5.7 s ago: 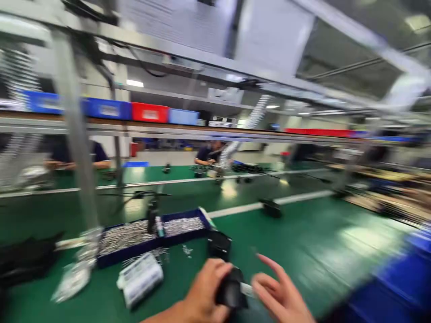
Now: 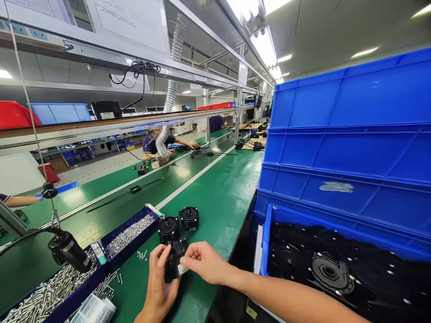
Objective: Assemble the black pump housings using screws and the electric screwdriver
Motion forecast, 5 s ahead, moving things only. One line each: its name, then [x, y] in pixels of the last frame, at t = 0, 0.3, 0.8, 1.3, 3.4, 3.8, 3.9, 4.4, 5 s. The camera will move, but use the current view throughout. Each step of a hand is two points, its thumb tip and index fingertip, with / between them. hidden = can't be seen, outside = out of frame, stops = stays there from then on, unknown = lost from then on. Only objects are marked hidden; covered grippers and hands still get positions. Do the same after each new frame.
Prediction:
black pump housing: [189, 218] [189, 218] [189, 218] [189, 218] [189, 218] [188, 220] [194, 224] outside hidden
black pump housing: [175, 259] [176, 258] [176, 258] [184, 259] hidden hidden hidden hidden hidden
left hand: [172, 266]/[170, 247] [172, 266]/[170, 247] [171, 268]/[170, 248] [184, 274]/[190, 266] unknown
right hand: [180, 263]/[188, 266] [180, 263]/[188, 266] [182, 268]/[185, 263] [182, 288]/[183, 245] [249, 216]/[249, 208] [184, 215]/[188, 211] [197, 218]/[202, 219] outside [392, 296]/[395, 313]

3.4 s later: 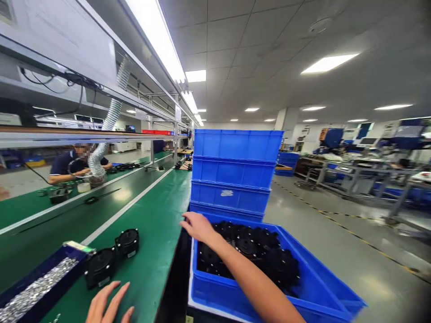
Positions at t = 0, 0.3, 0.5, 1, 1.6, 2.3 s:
black pump housing: [127, 243] [127, 245] [134, 247] [263, 255] hidden hidden
right hand: [183, 224]/[183, 217] [122, 240]/[127, 235] [137, 239]/[142, 238] [256, 246]/[258, 254] [247, 249]/[249, 260] [216, 248]/[211, 244]

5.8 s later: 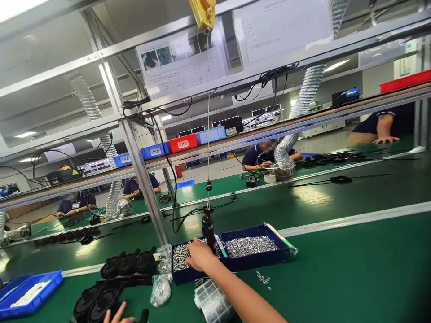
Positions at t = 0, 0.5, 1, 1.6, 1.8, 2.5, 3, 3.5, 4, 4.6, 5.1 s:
long silver screw: hidden hidden hidden hidden hidden hidden [167, 266] [163, 272] [162, 276] [164, 284] [181, 308]
right hand: [188, 261]/[191, 253] [189, 258]/[191, 255] [189, 256]/[193, 257] [189, 256]/[191, 257] [192, 255]/[190, 257] [202, 256]/[195, 262] [174, 267]/[166, 263] [168, 273]/[161, 269] [167, 280]/[161, 275] [167, 289]/[158, 282] [195, 302]/[191, 309]

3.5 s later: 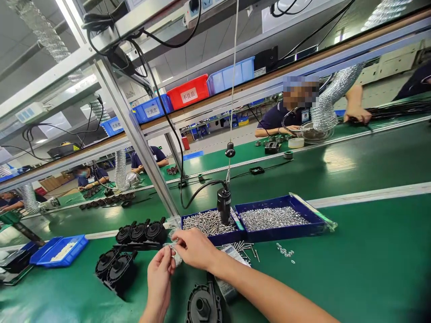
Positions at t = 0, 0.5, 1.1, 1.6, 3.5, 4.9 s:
long silver screw: [172, 245] [172, 248] [175, 257] [194, 281] hidden hidden
left hand: [172, 247]/[174, 253] [170, 252]/[168, 247] [172, 256]/[172, 255] [158, 282]/[160, 281] unknown
right hand: [178, 246]/[170, 242] [177, 251]/[171, 247] [178, 261]/[168, 254] [209, 276]/[204, 283] [177, 253]/[173, 254] [176, 258]/[170, 249]

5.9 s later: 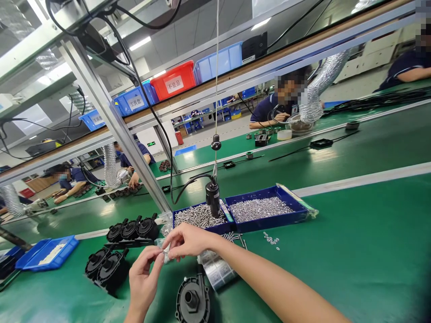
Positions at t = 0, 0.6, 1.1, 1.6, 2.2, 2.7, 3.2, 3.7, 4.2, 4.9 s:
long silver screw: hidden hidden hidden hidden hidden hidden [179, 216] [163, 235] [159, 241] hidden
left hand: [162, 256]/[163, 255] [164, 253]/[165, 255] [163, 253]/[165, 254] [163, 247]/[164, 252] [169, 242]/[171, 248] [169, 242]/[171, 243] [166, 240]/[168, 241] [161, 240]/[162, 238] [156, 244]/[158, 241] [160, 238]/[160, 236]
right hand: [168, 261]/[162, 255] [207, 279]/[207, 285] [208, 299]/[202, 288] [205, 295]/[200, 285] [192, 224]/[192, 219] [191, 221]/[192, 221] [184, 218]/[179, 220] [167, 235]/[161, 236] [161, 245]/[158, 237] [175, 304]/[177, 306]

